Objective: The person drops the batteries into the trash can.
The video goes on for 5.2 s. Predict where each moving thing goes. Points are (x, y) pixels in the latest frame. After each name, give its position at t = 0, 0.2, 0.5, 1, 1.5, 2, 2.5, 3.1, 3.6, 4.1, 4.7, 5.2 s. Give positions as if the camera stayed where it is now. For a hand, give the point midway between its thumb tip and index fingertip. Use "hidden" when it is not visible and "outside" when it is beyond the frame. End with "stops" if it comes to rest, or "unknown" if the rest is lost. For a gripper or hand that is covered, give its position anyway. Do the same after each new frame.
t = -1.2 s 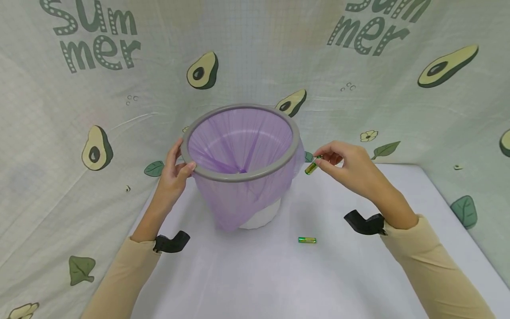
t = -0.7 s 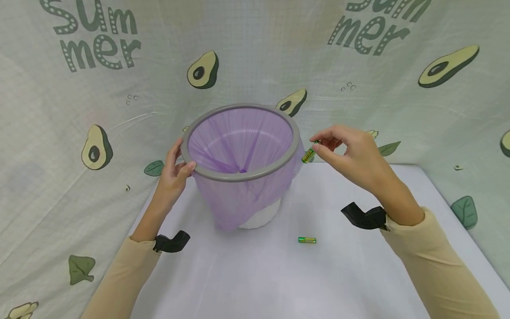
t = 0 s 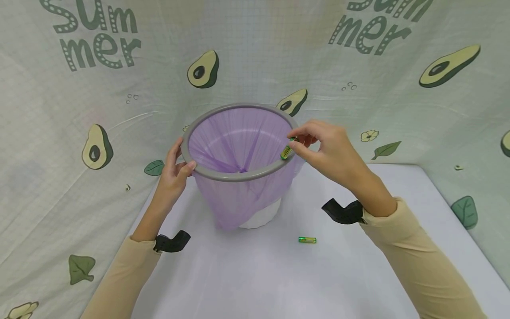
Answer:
green and gold battery: (308, 240) (308, 240) (308, 240) (308, 240) (308, 240) (308, 240) (308, 240) (308, 240) (308, 242) (308, 243) (311, 242) (306, 211)
right hand: (292, 142) (287, 143) (283, 150) (288, 153) (305, 161) (316, 185) (317, 214) (317, 239) (317, 247) (315, 250) (315, 244) (311, 213)

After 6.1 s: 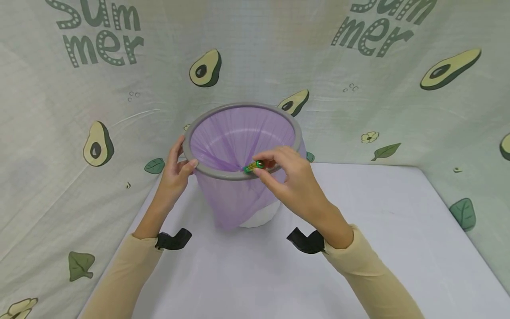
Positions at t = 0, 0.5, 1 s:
green and gold battery: (254, 167) (228, 167) hidden
right hand: (255, 170) (232, 176) (238, 178)

